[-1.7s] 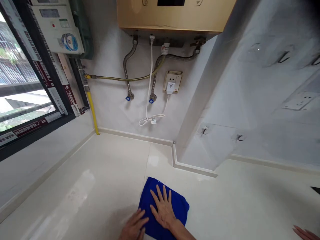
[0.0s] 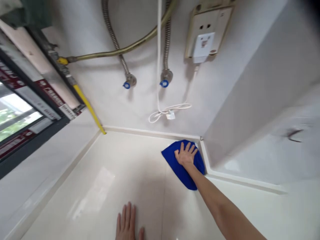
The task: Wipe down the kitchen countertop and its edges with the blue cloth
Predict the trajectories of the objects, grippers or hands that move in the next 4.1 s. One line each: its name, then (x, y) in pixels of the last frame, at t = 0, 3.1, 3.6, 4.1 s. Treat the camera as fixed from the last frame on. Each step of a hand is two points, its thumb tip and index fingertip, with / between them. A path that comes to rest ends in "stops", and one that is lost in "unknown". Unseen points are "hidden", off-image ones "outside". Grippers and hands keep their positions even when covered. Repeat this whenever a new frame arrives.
blue cloth: (185, 162) outside outside outside
right hand: (176, 151)/(182, 143) outside outside outside

